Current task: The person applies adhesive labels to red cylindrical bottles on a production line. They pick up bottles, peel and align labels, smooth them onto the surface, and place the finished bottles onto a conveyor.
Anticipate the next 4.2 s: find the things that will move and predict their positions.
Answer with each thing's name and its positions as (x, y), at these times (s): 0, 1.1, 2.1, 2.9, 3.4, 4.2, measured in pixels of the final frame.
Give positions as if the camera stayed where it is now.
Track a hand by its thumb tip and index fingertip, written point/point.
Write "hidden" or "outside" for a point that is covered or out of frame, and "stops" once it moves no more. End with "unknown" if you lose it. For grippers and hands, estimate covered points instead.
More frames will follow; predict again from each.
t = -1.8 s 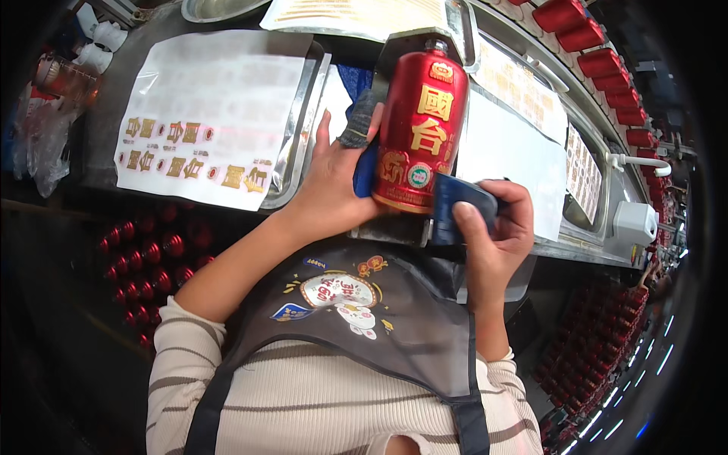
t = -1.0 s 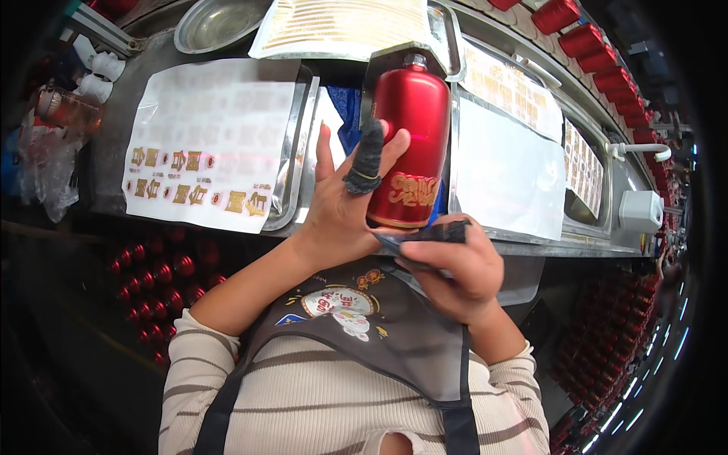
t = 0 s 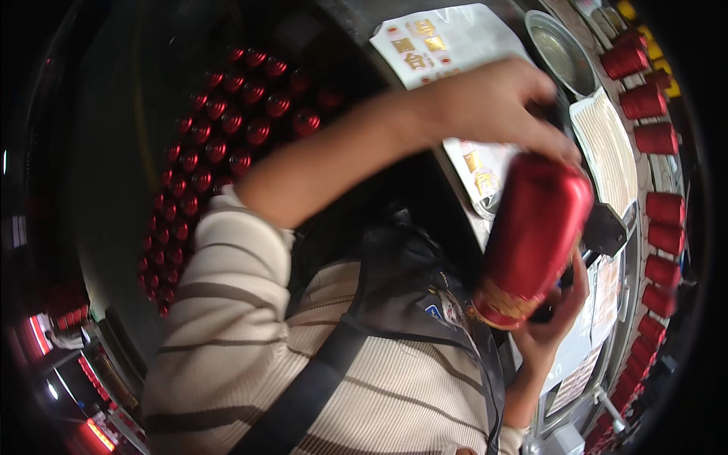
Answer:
red bottle with gold labels: (532, 237) (281, 214) hidden hidden hidden hidden
blue scraper card: hidden (567, 244) (522, 383) (519, 366) (531, 376) (541, 384)
blank white backing sheet: (580, 324) (580, 324) (580, 324) (559, 327) (466, 425) hidden
left hand: (573, 169)/(549, 151) (284, 219)/(278, 218) (544, 203)/(567, 189) (564, 202)/(583, 194) (577, 198)/(589, 191) (586, 131)/(598, 122)
right hand: (500, 302)/(568, 254) (547, 188)/(566, 145) (550, 374)/(560, 379) (546, 354)/(546, 357) (444, 429)/(442, 424) (555, 378)/(555, 382)

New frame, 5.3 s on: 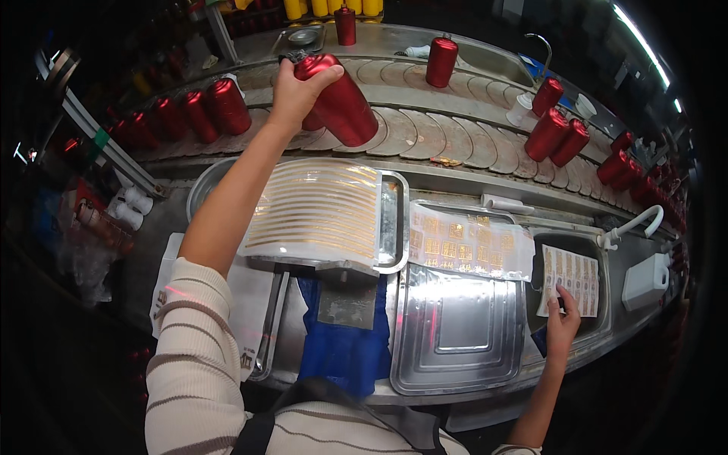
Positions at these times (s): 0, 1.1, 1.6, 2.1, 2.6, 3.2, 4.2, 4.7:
red bottle: (339, 100) (347, 351) (342, 337) stops
blue scraper card: (541, 339) hidden hidden (420, 405) (423, 388) (446, 347) (401, 419) (402, 422)
thin gold label strip: hidden hidden hidden hidden hidden (368, 280) (356, 379) (351, 379)
left hand: (338, 66)/(317, 62) (363, 338)/(340, 304) (360, 319)/(343, 284) (253, 229)/(234, 229) (241, 233)/(229, 232) (325, 268)/(314, 232) (328, 376)/(321, 352) (315, 370)/(311, 342)
right hand: (553, 298)/(559, 283) (359, 398)/(367, 346) (347, 379)/(383, 320) (405, 369)/(431, 322) (409, 349)/(436, 302) (400, 298)/(402, 298) (387, 380)/(390, 386) (389, 382)/(392, 388)

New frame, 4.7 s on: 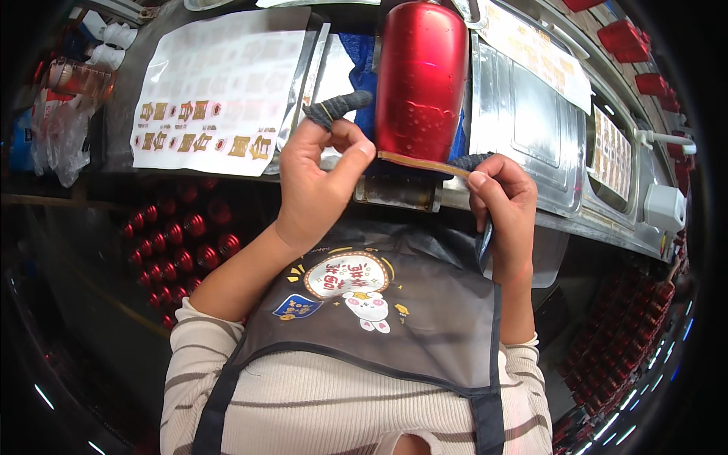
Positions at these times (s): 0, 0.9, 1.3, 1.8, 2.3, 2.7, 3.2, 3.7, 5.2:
blue scraper card: (486, 242) (490, 255) (488, 267) (493, 258) (484, 245) (479, 240) (475, 234) (491, 250) (482, 242)
thin gold label strip: (421, 164) (433, 168) (439, 174) (442, 171) (443, 169) (433, 167) (435, 165) (426, 169) (436, 168)
left hand: (368, 150)/(363, 104) (383, 142)/(377, 87) (399, 154)/(384, 93) (400, 157)/(383, 96) (384, 192)/(388, 162) (376, 192)/(375, 169) (408, 185)/(422, 169) (373, 193)/(374, 154) (389, 189)/(395, 169)
right hand: (472, 176)/(475, 186) (484, 187)/(487, 199) (484, 196)/(489, 208) (490, 188)/(493, 200) (482, 177)/(484, 188) (471, 174)/(478, 185) (462, 171)/(468, 180) (470, 184)/(475, 189) (465, 174)/(469, 178)

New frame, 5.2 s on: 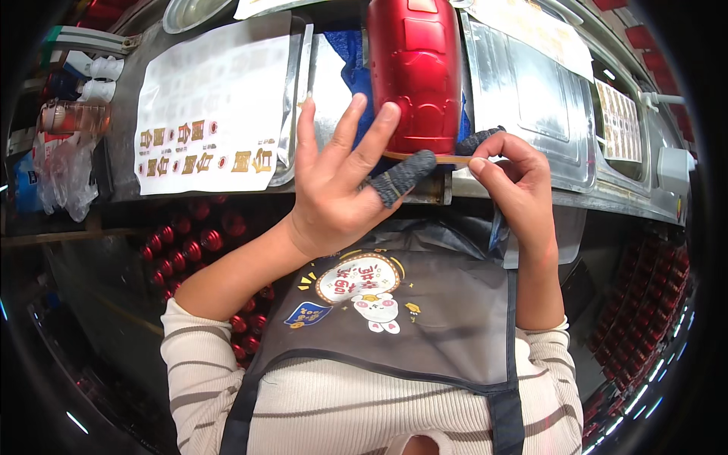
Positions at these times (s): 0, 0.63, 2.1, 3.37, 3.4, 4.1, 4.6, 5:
blue scraper card: (496, 231) (489, 234) (492, 248) (481, 240) (482, 240) (485, 230) (475, 232) (482, 230)
thin gold label strip: (441, 159) (417, 162) (425, 165) (421, 161) (419, 161) (438, 161) (417, 161) (430, 162)
left hand: (396, 186)/(399, 165) (374, 193)/(363, 161) (380, 191)/(370, 143) (376, 183)/(368, 137) (374, 184)/(368, 143) (381, 178)/(418, 161) (387, 180)/(378, 134) (381, 184)/(395, 151)
right hand: (472, 161)/(477, 166) (465, 167)/(470, 171) (474, 179)/(481, 184) (454, 174)/(458, 178) (457, 174)/(462, 177) (466, 163)/(471, 168) (457, 165)/(462, 168) (466, 165)/(469, 169)

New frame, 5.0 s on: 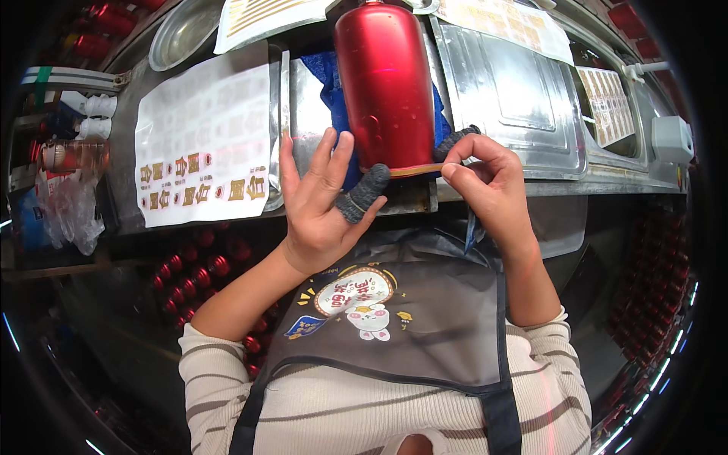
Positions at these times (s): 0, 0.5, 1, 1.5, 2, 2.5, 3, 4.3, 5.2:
red bottle: (386, 89) (381, 88) (385, 89) (376, 91) (381, 92) (379, 91) (383, 79) (370, 79) (381, 80)
blue scraper card: (471, 231) (465, 226) (424, 235) (435, 244) (433, 238) (431, 232) (433, 228) hidden hidden
thin gold label strip: (412, 171) (401, 168) (412, 167) (393, 170) (396, 169) (394, 171) (396, 164) (369, 158) (393, 158)
left hand: (369, 197)/(376, 165) (392, 177)/(379, 124) (377, 204)/(369, 178) (392, 171)/(379, 118) (372, 204)/(357, 173) (373, 198)/(367, 171) (373, 189)/(369, 169) (357, 152)/(345, 95) (345, 180)/(321, 118)
right hand: (447, 170)/(451, 173) (437, 165)/(442, 167) (396, 168)/(438, 152) (415, 176)/(433, 154) (387, 176)/(432, 141) (412, 168)/(431, 143) (418, 158)/(432, 142) (406, 200)/(408, 178) (390, 204)/(374, 191)

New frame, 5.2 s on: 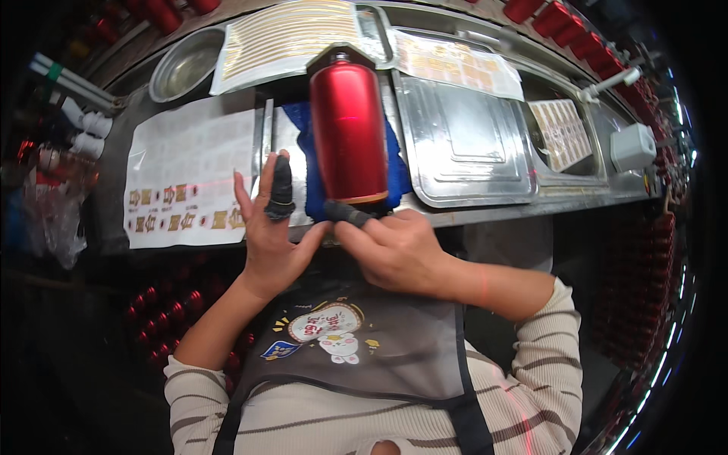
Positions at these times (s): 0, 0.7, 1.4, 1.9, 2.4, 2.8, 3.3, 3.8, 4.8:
blue scraper card: hidden hidden (485, 129) (470, 80) (483, 70) (491, 121) (426, 117) (415, 188) (409, 193)
thin gold label strip: (359, 199) (357, 203) (361, 219) (361, 227) (365, 224) (365, 218) (370, 210) (361, 215) (361, 217)
gold square character decal: hidden hidden hidden (459, 62) (460, 37) (392, 105) (356, 125) stops
left hand: (317, 223)/(297, 162) (362, 204)/(331, 127) (358, 228)/(324, 128) (358, 228)/(316, 131) (360, 223)/(326, 133) (370, 211)/(349, 154) (363, 178)/(316, 122) (355, 136)/(333, 126) (344, 133)/(336, 123)
right hand: (359, 241)/(343, 229) (397, 237)/(390, 219) (476, 89)/(475, 84) (462, 57)/(470, 60) (466, 36)/(472, 36) (418, 85)/(411, 65) (353, 88)/(341, 69) (364, 127)/(385, 88) (362, 132)/(385, 89)

